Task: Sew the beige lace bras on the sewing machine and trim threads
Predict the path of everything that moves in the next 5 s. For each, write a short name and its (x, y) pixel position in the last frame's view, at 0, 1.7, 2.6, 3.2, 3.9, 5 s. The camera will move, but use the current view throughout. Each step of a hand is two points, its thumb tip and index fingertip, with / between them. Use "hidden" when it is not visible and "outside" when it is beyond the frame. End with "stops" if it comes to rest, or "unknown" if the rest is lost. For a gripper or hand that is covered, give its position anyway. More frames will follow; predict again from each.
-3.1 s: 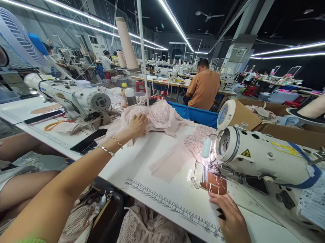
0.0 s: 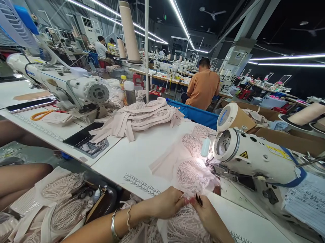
beige lace bra: (188, 192) (188, 192) (200, 203) (201, 205) (202, 204) (202, 196)
thread snips with black blades: (199, 200) (201, 209) (211, 180) (207, 180) (206, 181) (212, 185)
right hand: (191, 192)/(192, 205) (198, 205)/(197, 215) (209, 177)/(209, 181) (210, 176)/(205, 176) (211, 179)/(204, 171) (215, 185)/(209, 182)

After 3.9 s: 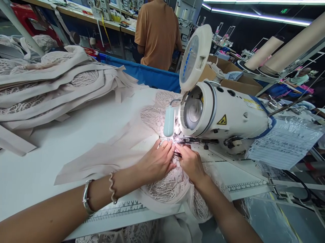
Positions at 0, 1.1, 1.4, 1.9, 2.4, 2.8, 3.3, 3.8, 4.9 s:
beige lace bra: (177, 182) (175, 175) (176, 177) (176, 173) (176, 169) (177, 166) (177, 163) (177, 163) (177, 154)
thread snips with black blades: (178, 155) (184, 158) (188, 180) (190, 169) (186, 161) (185, 158) (186, 156) (192, 162) (188, 155)
left hand: (177, 163)/(175, 145) (172, 163)/(170, 158) (175, 169)/(174, 163) (171, 166)/(181, 161) (176, 168)/(176, 165) (175, 171)/(174, 158) (176, 170)/(174, 152) (177, 169)/(173, 154) (175, 158)/(171, 146)
right hand: (182, 151)/(174, 144) (186, 156)/(180, 156) (185, 168)/(188, 178) (189, 163)/(187, 164) (192, 163)/(177, 148) (189, 158)/(176, 147) (187, 154)/(175, 146) (189, 160)/(187, 155) (192, 152)/(177, 147)

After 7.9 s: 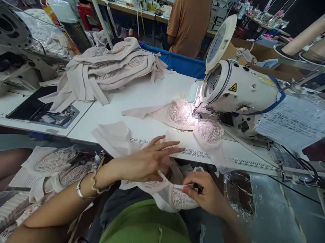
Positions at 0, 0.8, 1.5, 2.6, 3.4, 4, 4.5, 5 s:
beige lace bra: (162, 186) (167, 198) (175, 192) (170, 182) (172, 176) (170, 182) (178, 184) (181, 182)
thread snips with black blades: (196, 188) (197, 169) (203, 192) (212, 191) (208, 181) (218, 184) (200, 185) (202, 179)
left hand: (163, 176)/(164, 177) (156, 160)/(143, 168) (170, 159)/(170, 157) (159, 169)/(156, 169) (155, 163)/(153, 166) (162, 180)/(162, 169) (178, 177)/(174, 186) (181, 175)/(174, 183)
right hand: (182, 186)/(185, 192) (191, 171)/(196, 179) (188, 194)/(189, 203) (200, 190)/(196, 195) (197, 173)/(202, 177) (199, 183)/(202, 188) (186, 182)/(189, 181) (188, 176)/(191, 174)

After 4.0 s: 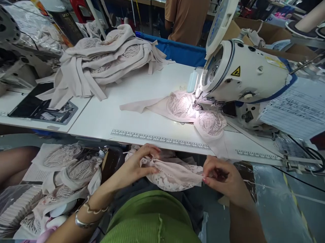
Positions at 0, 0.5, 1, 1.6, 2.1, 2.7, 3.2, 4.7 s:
beige lace bra: (170, 173) (178, 175) (181, 173) (174, 169) (172, 166) (172, 166) (173, 172) (181, 173)
thread snips with black blades: (219, 175) (201, 176) (203, 170) (224, 175) (212, 166) (218, 164) (233, 169) (200, 166)
left hand: (162, 172)/(162, 161) (178, 168)/(174, 177) (181, 167)/(174, 175) (155, 158)/(155, 159) (156, 159)/(150, 164) (154, 156)/(152, 158) (161, 163)/(162, 159) (185, 164)/(184, 169)
right hand: (200, 174)/(202, 179) (186, 173)/(190, 173) (189, 167)/(192, 165) (212, 169)/(206, 173) (201, 161)/(201, 160) (205, 159)/(204, 162) (208, 171)/(209, 174) (189, 161)/(189, 167)

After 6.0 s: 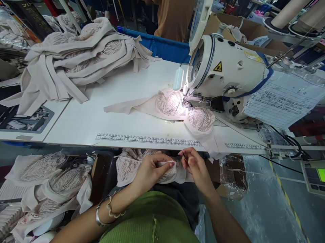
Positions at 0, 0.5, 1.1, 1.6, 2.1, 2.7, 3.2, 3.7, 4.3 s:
beige lace bra: (172, 172) (168, 172) (164, 167) (163, 168) (160, 166) (164, 169) (175, 172) stops
thread snips with black blades: (186, 161) (205, 166) (212, 159) (202, 158) (204, 160) (221, 166) (192, 169) (200, 162) (184, 164)
left hand: (175, 162)/(175, 165) (160, 166)/(158, 168) (144, 161)/(142, 163) (141, 158)/(140, 161) (139, 156)/(138, 157) (142, 161)/(140, 161) (177, 169)/(174, 178) (180, 164)/(178, 170) (177, 164)/(177, 167)
right hand: (187, 155)/(180, 158) (193, 160)/(192, 166) (204, 157)/(202, 161) (191, 155)/(192, 161) (192, 157)/(192, 161) (203, 168)/(205, 170) (178, 169)/(180, 173) (187, 157)/(181, 164) (180, 162)/(180, 163)

